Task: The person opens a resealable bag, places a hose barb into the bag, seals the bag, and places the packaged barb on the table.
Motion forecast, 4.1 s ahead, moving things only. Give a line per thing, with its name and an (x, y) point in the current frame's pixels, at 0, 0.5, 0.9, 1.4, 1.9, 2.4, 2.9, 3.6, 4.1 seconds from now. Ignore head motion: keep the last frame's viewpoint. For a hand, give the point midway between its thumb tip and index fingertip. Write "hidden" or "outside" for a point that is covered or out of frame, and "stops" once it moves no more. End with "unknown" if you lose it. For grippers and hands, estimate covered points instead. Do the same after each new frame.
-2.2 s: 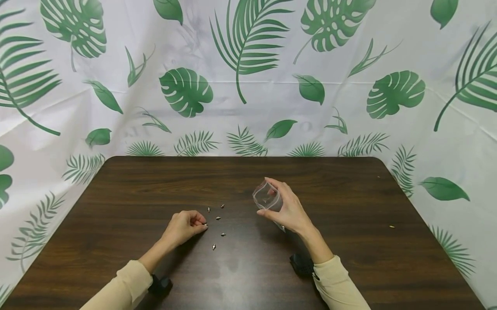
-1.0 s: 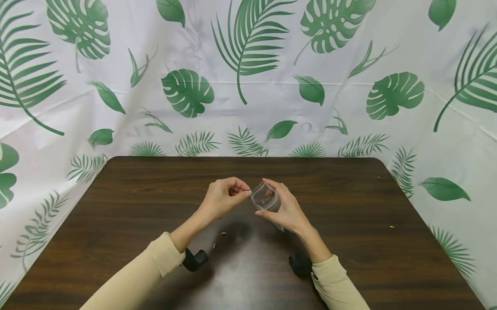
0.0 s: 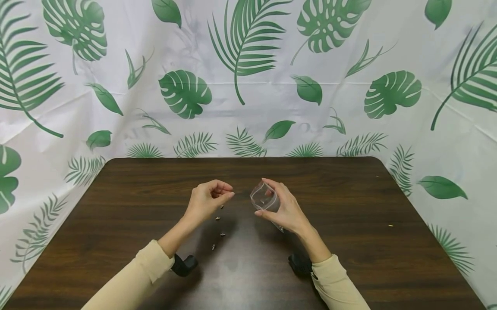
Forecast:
small metal hose barb: (208, 210) (208, 210) (209, 210) (210, 209) (210, 206) (236, 194) (260, 193) hidden hidden
left hand: (234, 193) (212, 203) (210, 208) (211, 210) (211, 206) (236, 194) (260, 192) (233, 194) (224, 204)

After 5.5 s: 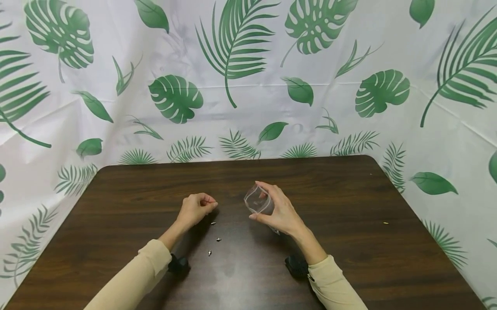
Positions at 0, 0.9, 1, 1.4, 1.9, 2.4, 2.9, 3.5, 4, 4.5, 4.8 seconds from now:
small metal hose barb: (217, 204) (255, 195) (255, 196) hidden hidden hidden hidden hidden hidden hidden hidden
small metal hose barb: (213, 223) (213, 223) (213, 223) (213, 223) (213, 223) (212, 222) (213, 222) (224, 203) (247, 198) hidden hidden
left hand: (218, 204) (254, 196) (255, 196) (241, 196) (217, 214) (214, 222) (215, 223) (225, 204) (248, 199) (244, 199) (233, 210)

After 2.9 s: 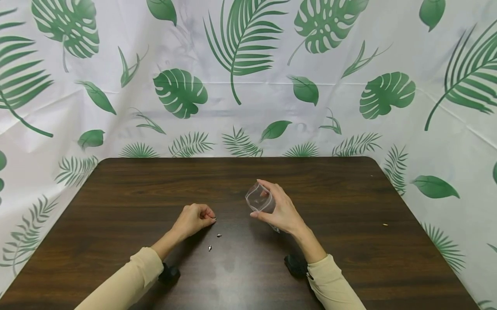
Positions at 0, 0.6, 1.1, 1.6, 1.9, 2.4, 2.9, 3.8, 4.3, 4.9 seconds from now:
small metal hose barb: (214, 219) (227, 200) (251, 196) hidden hidden hidden hidden hidden hidden hidden
small metal hose barb: (219, 235) (219, 235) (219, 235) (219, 235) (219, 235) (219, 235) (219, 235) (223, 220) (247, 196) hidden
left hand: (216, 220) (228, 201) (251, 196) (248, 197) (236, 207) (222, 228) (220, 235) (224, 222) (247, 198) (245, 199)

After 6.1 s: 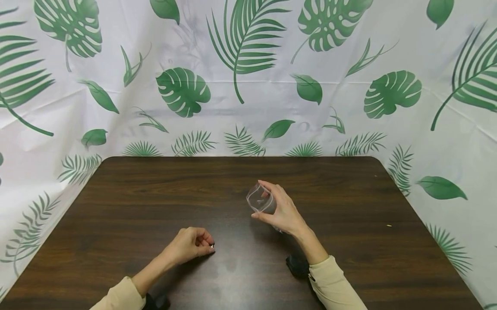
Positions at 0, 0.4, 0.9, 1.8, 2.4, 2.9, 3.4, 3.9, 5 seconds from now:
clear resealable plastic bag: (262, 203) (263, 203) (262, 203) (262, 204) (262, 204) (262, 203) (264, 204) (265, 206) (248, 200)
small metal hose barb: (212, 246) (213, 247) (216, 239) (250, 194) hidden hidden hidden hidden hidden
left hand: (215, 248) (215, 248) (217, 239) (251, 194) (244, 191) (251, 204) (255, 204) (255, 205) (246, 197)

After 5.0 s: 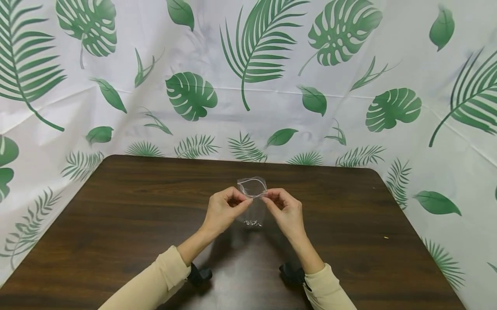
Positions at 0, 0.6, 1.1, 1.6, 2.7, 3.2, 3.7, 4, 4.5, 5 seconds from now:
left hand: (251, 202) (243, 199) (239, 190) (235, 188) (236, 192) (236, 193) (242, 194) (243, 195) stops

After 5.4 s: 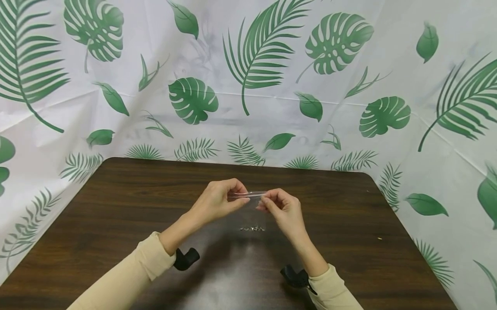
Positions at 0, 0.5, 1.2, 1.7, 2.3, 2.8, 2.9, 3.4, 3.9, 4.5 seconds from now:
clear resealable plastic bag: (251, 212) (249, 213) (249, 213) (246, 215) (249, 215) (251, 204) (251, 204) (244, 216) (243, 213) (241, 208)
left hand: (249, 198) (252, 198) (254, 199) (257, 198) (257, 198) (237, 196) (237, 196) (234, 205) (233, 201) (232, 192)

